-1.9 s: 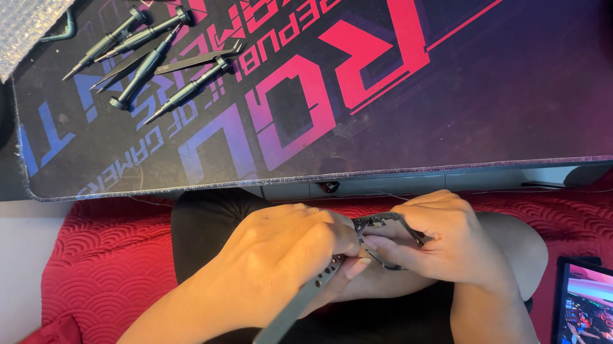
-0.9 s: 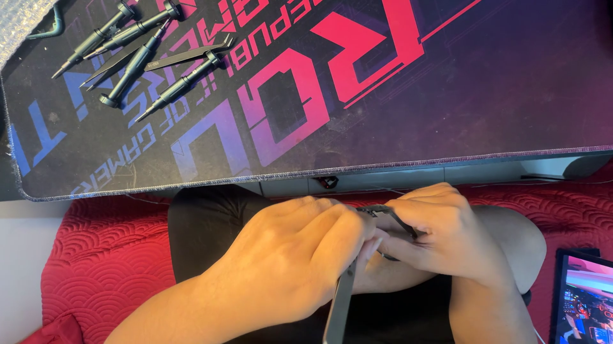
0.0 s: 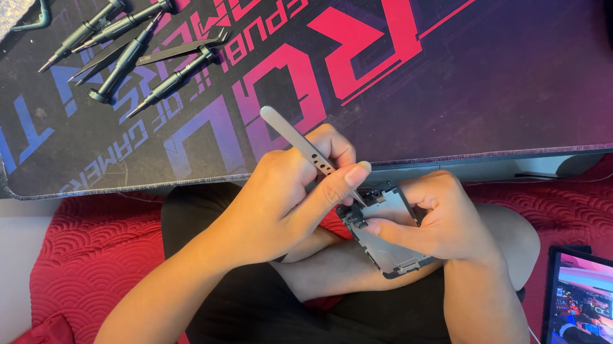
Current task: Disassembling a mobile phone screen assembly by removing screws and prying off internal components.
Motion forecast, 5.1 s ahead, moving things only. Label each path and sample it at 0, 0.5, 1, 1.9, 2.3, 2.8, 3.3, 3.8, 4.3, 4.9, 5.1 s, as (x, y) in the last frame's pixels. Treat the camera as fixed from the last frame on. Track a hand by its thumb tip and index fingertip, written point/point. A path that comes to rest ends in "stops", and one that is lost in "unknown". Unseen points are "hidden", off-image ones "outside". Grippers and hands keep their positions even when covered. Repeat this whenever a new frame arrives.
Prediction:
phone screen assembly: (389, 231) (394, 236) (394, 224) (443, 162) (455, 162) (402, 182) (395, 160) (404, 95) (428, 101) (416, 111) (408, 117)
silver tweezers with holes: (314, 157) (326, 201) (318, 260) outside (279, 43) (109, 180) (61, 97) (62, 109) stops
dark green precision screwdriver: (172, 81) (172, 81) (172, 81) (172, 81) (172, 81) (172, 81) (172, 81) (239, 109) (306, 192) (326, 203) (311, 194)
small camera flex cable: (353, 218) (365, 210) (379, 201) outside outside stops
small silver metal bracket: (409, 267) (410, 272) (413, 270) (432, 215) (447, 215) (401, 229) (382, 216) (381, 156) hidden hidden hidden
left hand: (358, 169)/(344, 190) (378, 219)/(362, 220) (345, 187)/(340, 184) outside outside (105, 191)/(100, 171) (50, 105)/outside (227, 94)/(219, 100) (352, 197)/(229, 143) (291, 216)/(345, 184) (339, 179)/(261, 201)
right hand: (367, 222)/(418, 221) (374, 228)/(415, 229) (373, 211)/(386, 215) (437, 134)/(433, 134) (444, 127)/(444, 145) (404, 165)/(396, 153) (406, 135)/(398, 106) (409, 74)/(417, 44) (436, 60)/(428, 22) (424, 78)/(421, 35) (412, 88)/(412, 41)

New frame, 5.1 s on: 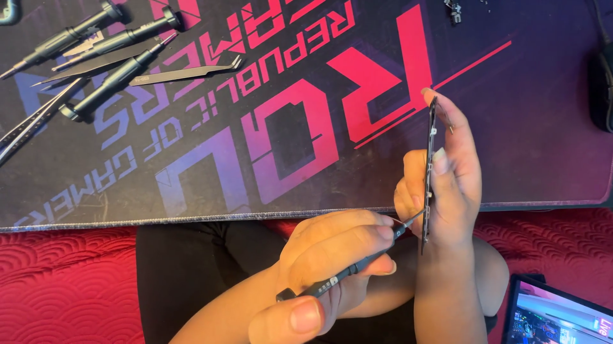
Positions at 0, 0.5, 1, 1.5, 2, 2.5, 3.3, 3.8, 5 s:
phone screen assembly: (429, 174) (422, 178) (419, 172) (410, 169) (410, 178) (410, 176) (502, 157) (516, 151) (424, 226)
dark green precision screwdriver: (350, 269) (352, 263) (366, 295) (365, 305) (354, 264) (347, 237) (353, 221) (414, 13) (351, 285)
left hand: (371, 244)/(312, 294) (333, 286)/(382, 243) (396, 333)/(403, 238) outside/(420, 308) (400, 268)/(367, 317) (377, 244)/(363, 190) (370, 211)/(365, 167) (444, 20)/(451, 7) (314, 297)/(402, 241)
right hand: (441, 153)/(434, 96) (431, 159)/(429, 103) (420, 159)/(422, 103) (413, 160)/(419, 107) (412, 155)/(424, 108) (411, 154)/(426, 106) (531, 145)/(560, 121) (545, 139)/(577, 120) (434, 184)/(416, 152)

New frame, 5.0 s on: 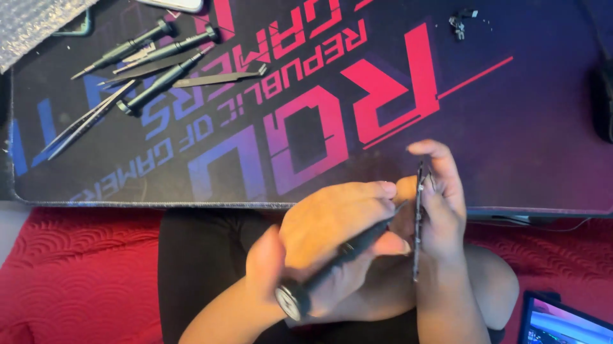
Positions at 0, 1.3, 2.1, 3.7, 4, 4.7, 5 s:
phone screen assembly: (419, 220) (463, 152) (453, 134) (409, 158) (443, 133) (470, 126) (497, 124)
dark green precision screwdriver: (345, 255) (393, 212) (391, 199) hidden (412, 198) (374, 196) (400, 80)
small silver metal bracket: hidden (429, 211) (410, 177) hidden hidden (425, 166) (447, 162)
left hand: (311, 254)/(391, 221) (410, 214)/(409, 221) (390, 201)/(392, 205) unknown
right hand: (427, 180)/(413, 154) (454, 184)/(470, 125) (424, 152)/(455, 126) (411, 164)/(425, 119) (422, 155)/(449, 140) (441, 141)/(475, 121) (467, 136)/(502, 118)

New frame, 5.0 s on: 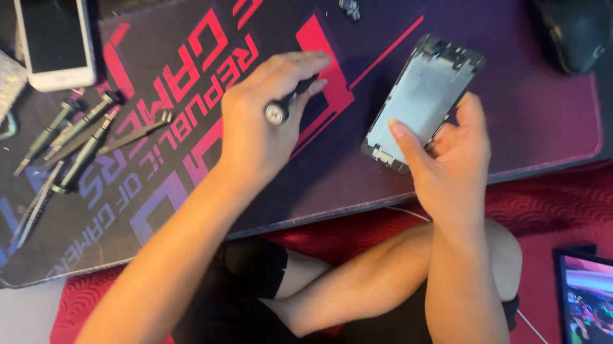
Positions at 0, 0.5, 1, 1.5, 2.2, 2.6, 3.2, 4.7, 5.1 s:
dark green precision screwdriver: (295, 94) (318, 83) (274, 63) (360, 204) (365, 200) (365, 203) (380, 211) (320, 77) (319, 99)
small silver metal bracket: (383, 157) (382, 159) (381, 157) (379, 167) stops
left hand: (314, 87)/(328, 69) (312, 68)/(329, 52) (309, 65)/(310, 53) (369, 194)/(341, 225) (373, 189)/(355, 210) (363, 209)/(369, 191) (401, 217)/(398, 218) (333, 59)/(344, 54) (326, 79)/(330, 69)
right hand: (394, 125)/(428, 94) (397, 125)/(426, 96) (396, 123)/(427, 97) (389, 136)/(416, 93) (387, 135)/(415, 97) (386, 135)/(414, 99) (387, 134)/(414, 98) (392, 134)/(413, 101) (392, 134)/(414, 99)

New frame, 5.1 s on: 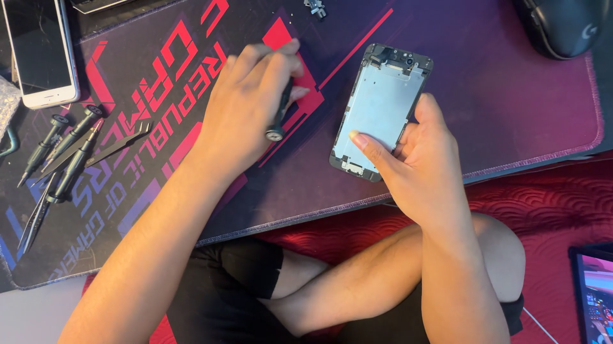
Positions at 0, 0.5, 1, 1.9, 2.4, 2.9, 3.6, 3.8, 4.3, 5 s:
dark green precision screwdriver: (284, 105) (197, 95) (321, 198) (338, 176) (349, 165) (346, 161) outside (260, 31) (272, 31) (329, 204)
small silver metal bracket: (353, 168) (355, 167) (353, 167) hidden hidden hidden (301, 31) stops
left hand: (291, 84)/(291, 74) (232, 85)/(242, 90) (341, 197)/(287, 207) (328, 163)/(335, 165) (349, 159)/(333, 163) (350, 165)/(332, 162) (270, 16)/(253, 36) (257, 39)/(271, 9) (269, 38)/(287, 12) (345, 175)/(344, 174)

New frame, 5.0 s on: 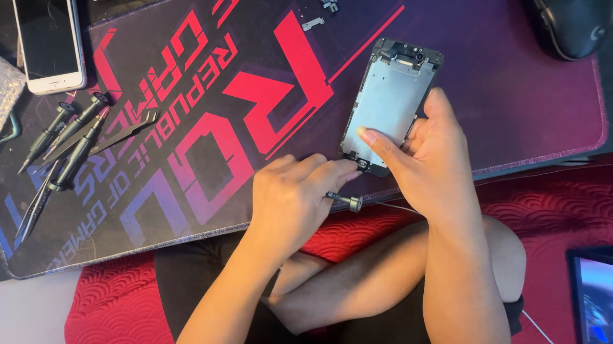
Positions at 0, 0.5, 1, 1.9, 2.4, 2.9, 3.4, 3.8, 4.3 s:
dark green precision screwdriver: (335, 197) (337, 185) (331, 170) (299, 136) outside (223, 108) (316, 201) (335, 196) (356, 202)
small home button: (363, 164) (361, 162) (363, 162) (329, 65) outside outside hidden hidden hidden
left hand: (353, 168)/(351, 167) (325, 158)/(344, 161) (322, 164)/(343, 157) (300, 122)/(311, 118) (286, 1)/outside (261, 111)/(284, 126) (344, 196)/(278, 197) (353, 190)/(312, 200) (375, 217)/(368, 176)
right hand: (363, 133)/(390, 100) (362, 131)/(391, 107) (364, 132)/(391, 101) (364, 132)/(388, 101) (367, 132)/(389, 99) (368, 133)/(388, 92) (371, 122)/(380, 87) stops

